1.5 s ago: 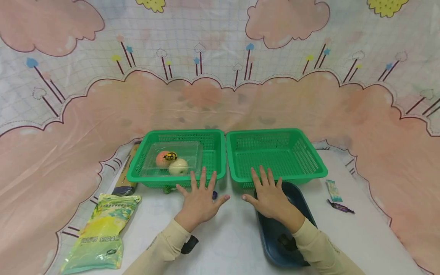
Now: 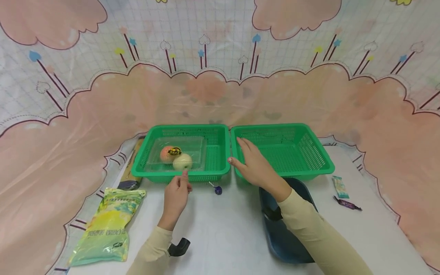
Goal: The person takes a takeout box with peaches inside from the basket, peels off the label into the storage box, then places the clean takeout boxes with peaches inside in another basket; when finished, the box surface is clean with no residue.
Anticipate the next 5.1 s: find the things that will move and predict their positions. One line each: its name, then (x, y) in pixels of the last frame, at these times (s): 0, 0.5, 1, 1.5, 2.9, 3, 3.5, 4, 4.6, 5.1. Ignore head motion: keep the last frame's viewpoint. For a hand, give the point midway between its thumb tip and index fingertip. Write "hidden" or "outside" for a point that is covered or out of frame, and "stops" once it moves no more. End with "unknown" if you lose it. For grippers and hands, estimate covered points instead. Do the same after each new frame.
clear plastic takeout box with peaches: (176, 154) (176, 154) (176, 154) (176, 154) (178, 153) (178, 153) (180, 151) (184, 147) (187, 145) (194, 142)
round black and yellow label: (175, 151) (175, 151) (175, 151) (175, 151) (176, 152) (176, 151) (178, 150) (182, 144) (186, 140) (192, 138)
right hand: (229, 148) (215, 143) (208, 147) (204, 154) (196, 162) (196, 161) (198, 153) (201, 151) (208, 149) (215, 148)

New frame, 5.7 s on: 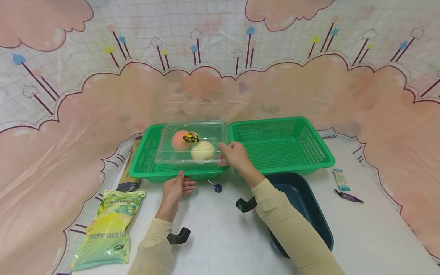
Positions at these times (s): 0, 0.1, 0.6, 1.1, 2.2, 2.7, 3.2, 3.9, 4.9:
clear plastic takeout box with peaches: (192, 143) (193, 143) (194, 145) (197, 151) (209, 164) (215, 172) (216, 179) (221, 193) (228, 205)
round black and yellow label: (191, 137) (192, 138) (194, 141) (196, 147) (209, 160) (214, 168) (216, 175) (219, 190) (225, 202)
right hand: (217, 149) (218, 149) (222, 152) (227, 158) (243, 172) (249, 180) (250, 188) (257, 203) (261, 214)

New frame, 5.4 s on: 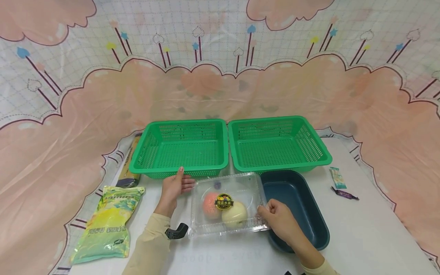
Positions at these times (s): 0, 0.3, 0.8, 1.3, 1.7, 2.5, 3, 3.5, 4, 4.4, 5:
left hand: (182, 172) (182, 172) (182, 172) (182, 172) (182, 173) (192, 188) (193, 190) stops
right hand: (258, 212) (256, 210) (254, 200) (253, 199) (254, 194) (247, 177) (225, 183) (221, 202) stops

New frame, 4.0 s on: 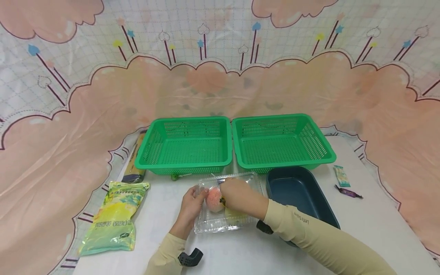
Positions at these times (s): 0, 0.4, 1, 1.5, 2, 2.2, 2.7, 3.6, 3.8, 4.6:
round black and yellow label: (223, 201) (222, 201) (224, 201) (225, 200) (227, 199) (228, 199) (239, 185) (266, 183) (269, 184) (278, 189)
right hand: (223, 200) (221, 200) (223, 198) (225, 195) (225, 194) (226, 192) (237, 180) (263, 178) (266, 178) (274, 184)

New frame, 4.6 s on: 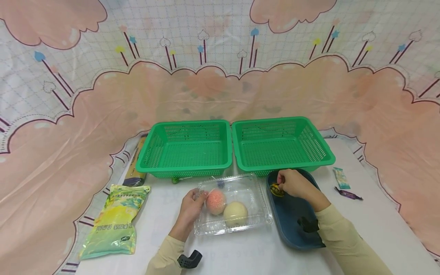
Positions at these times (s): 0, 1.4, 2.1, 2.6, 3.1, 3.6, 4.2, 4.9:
round black and yellow label: (278, 190) (283, 199) (283, 198) (281, 198) (281, 199) (285, 199) stops
right hand: (274, 186) (282, 193) (281, 194) (279, 195) (274, 193) (280, 148) (316, 135) (324, 146)

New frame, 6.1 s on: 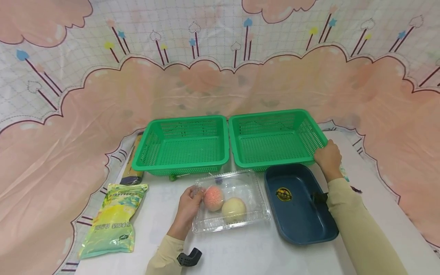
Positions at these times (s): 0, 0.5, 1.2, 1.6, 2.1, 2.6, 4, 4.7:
clear plastic takeout box with peaches: (230, 201) (230, 201) (227, 190) (227, 168) (233, 149) (247, 138) (268, 139) (270, 141)
left hand: (195, 187) (195, 188) (188, 179) (187, 157) (193, 138) (208, 126) (237, 126) (242, 128)

